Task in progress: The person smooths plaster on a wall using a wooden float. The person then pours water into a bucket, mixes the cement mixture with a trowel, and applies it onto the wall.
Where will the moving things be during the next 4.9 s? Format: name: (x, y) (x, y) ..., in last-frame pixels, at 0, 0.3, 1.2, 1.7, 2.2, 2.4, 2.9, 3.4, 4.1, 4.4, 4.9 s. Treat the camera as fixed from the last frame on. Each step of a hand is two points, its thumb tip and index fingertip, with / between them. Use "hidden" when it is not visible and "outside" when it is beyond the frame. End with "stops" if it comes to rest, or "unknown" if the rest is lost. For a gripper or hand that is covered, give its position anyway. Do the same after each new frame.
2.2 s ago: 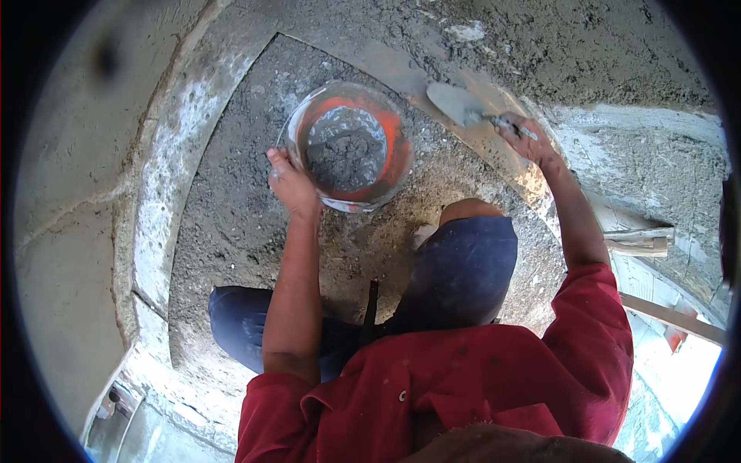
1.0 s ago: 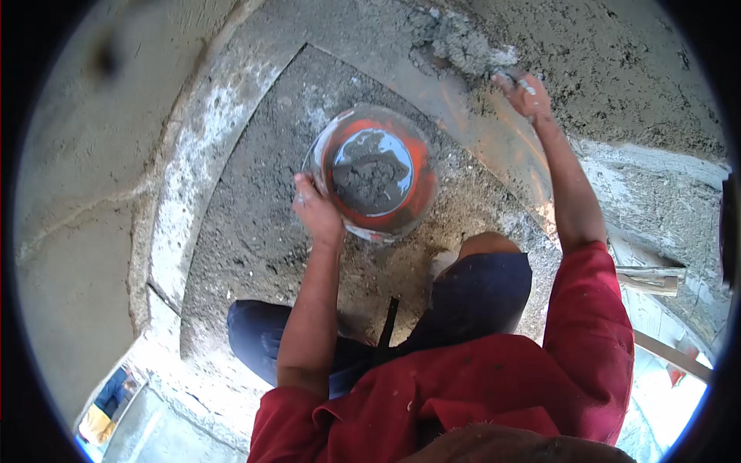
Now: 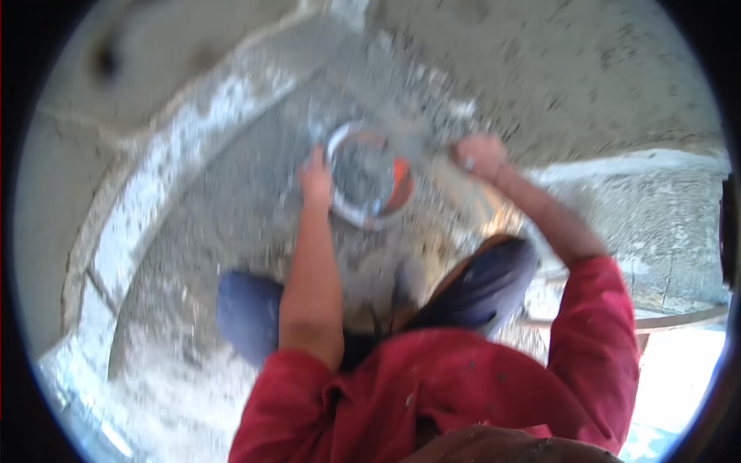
metal trowel: (411, 138) (379, 181) (394, 191) (359, 186) (361, 167) (367, 153) (386, 177) (381, 156) (386, 185) (372, 194) (405, 171)
left hand: (326, 162)/(319, 152) (317, 151)/(326, 160) (321, 161)/(324, 165) (318, 157)/(326, 160) (322, 155)/(331, 159) (321, 153)/(332, 157) (320, 152)/(333, 154) (320, 153)/(333, 157) (315, 156)/(327, 159) stops
right hand: (458, 163)/(460, 159) (395, 199)/(402, 187) (404, 206)/(405, 189) (386, 218)/(380, 209) (393, 173)/(395, 171) (406, 158)/(402, 156) (409, 199)/(413, 186) (401, 178)/(404, 167) (411, 188)/(415, 181) (400, 201)/(395, 189) (450, 183)/(443, 169)

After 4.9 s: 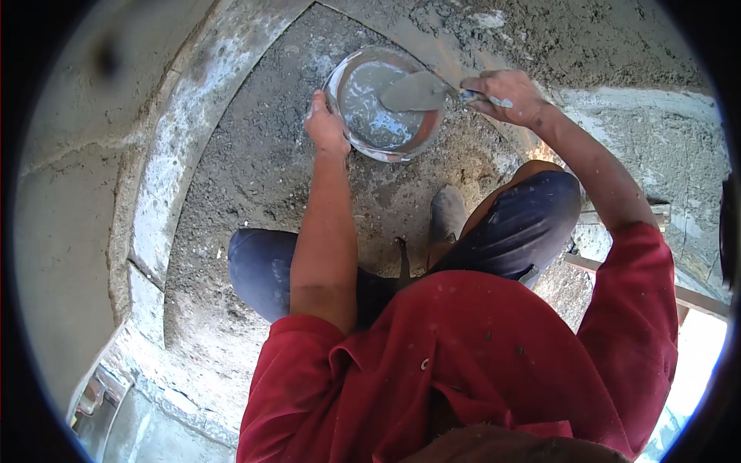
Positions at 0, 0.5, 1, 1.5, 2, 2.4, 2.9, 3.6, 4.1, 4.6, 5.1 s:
metal trowel: (421, 93) (404, 53) (397, 126) (393, 107) (405, 107) (376, 118) (392, 78) (381, 104) (382, 76) (454, 84) (482, 53)
right hand: (478, 104)/(468, 88) (453, 76)/(440, 62) (420, 133)/(416, 118) (429, 112)/(424, 99) (442, 102)/(436, 90) (423, 111)/(404, 104) (435, 108)/(429, 100) (416, 112)/(413, 104) (429, 93)/(424, 86) (490, 107)/(487, 95) (490, 68)/(497, 66)

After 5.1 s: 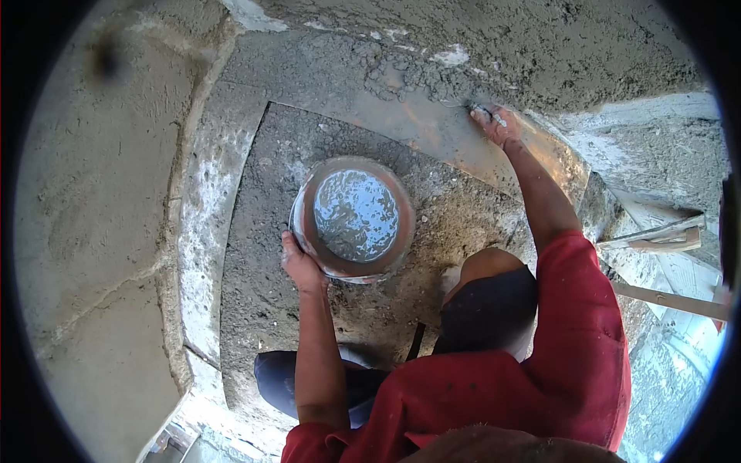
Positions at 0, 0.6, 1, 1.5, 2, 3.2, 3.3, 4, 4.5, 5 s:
metal trowel: (459, 98) (381, 183) (515, 127) (377, 68) (395, 66) (374, 121) (394, 89) (374, 131) (328, 248) (351, 268)
right hand: (472, 116)/(480, 107) (437, 204)/(437, 179) (539, 152)/(540, 140) (379, 72)/(392, 67) (425, 89)/(430, 71) (409, 120)/(409, 107) (409, 100)/(414, 94) (431, 141)/(429, 120) (372, 256)/(367, 240) (380, 279)/(385, 268)

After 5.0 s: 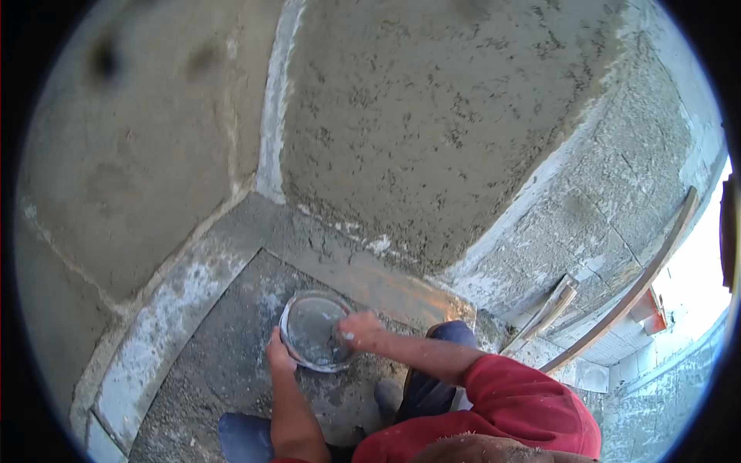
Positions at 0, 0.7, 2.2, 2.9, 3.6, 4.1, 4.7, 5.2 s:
orange cement-stained bucket: (318, 331) (321, 349) (310, 335) stops
metal trowel: (328, 333) (330, 327) (330, 330) (330, 341) (316, 345) (324, 307) (329, 341) (323, 331)
right hand: (348, 338)/(349, 335) (351, 334)/(350, 329) (349, 332)/(350, 325) (352, 340)/(349, 336) (332, 345)/(334, 341) (353, 313)/(344, 308) (343, 338)/(350, 335) (352, 328)/(349, 321)

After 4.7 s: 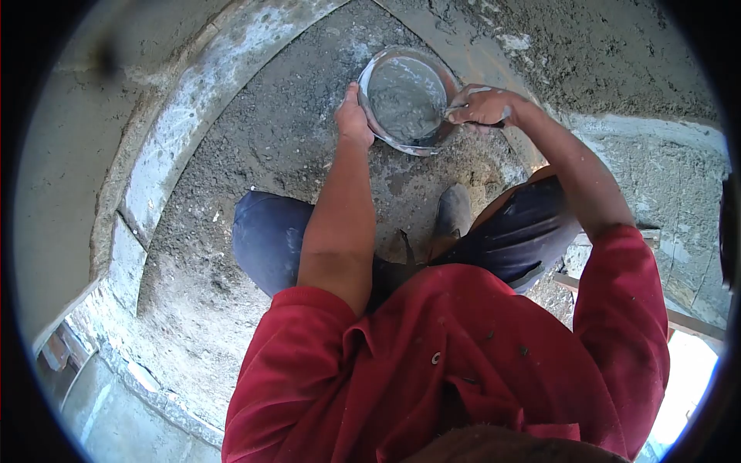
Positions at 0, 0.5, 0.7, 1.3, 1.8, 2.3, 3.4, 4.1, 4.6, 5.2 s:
metal trowel: (428, 116) (429, 99) (408, 57) (409, 115) (421, 116) (438, 77) (455, 76) hidden outside (411, 114)
left hand: (350, 86)/(366, 84) (351, 84)/(367, 86) (351, 85)/(367, 85) (351, 83)/(366, 85) (351, 84)/(366, 85) (353, 83)/(369, 82) (334, 192)/(306, 217) (332, 437)/(296, 427) (440, 373)/(342, 392) (408, 375)/(344, 375)
right hand: (452, 119)/(458, 119) (470, 112)/(470, 101) (447, 71)/(446, 68) (435, 127)/(431, 114) (451, 128)/(447, 118) (494, 101)/(482, 79) (506, 107)/(495, 83) unknown

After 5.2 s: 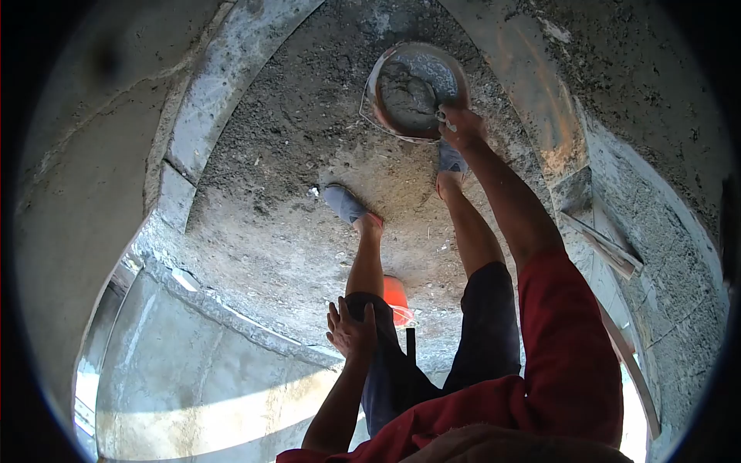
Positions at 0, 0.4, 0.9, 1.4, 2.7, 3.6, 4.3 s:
orange cement-stained bucket: (417, 93) (417, 93) (417, 93) (417, 93) (295, 204) outside outside
metal trowel: (419, 106) (436, 111) (313, 133) outside (290, 234) hidden hidden
left hand: (371, 307)/(338, 298) (369, 302)/(337, 295) (361, 297)/(331, 294) (358, 248)/(324, 245) (304, 276)/(292, 238) outside/(309, 449) outside
right hand: (443, 128)/(443, 107) (470, 143)/(471, 117) (381, 158)/(377, 122) outside (369, 250)/(353, 215) unknown

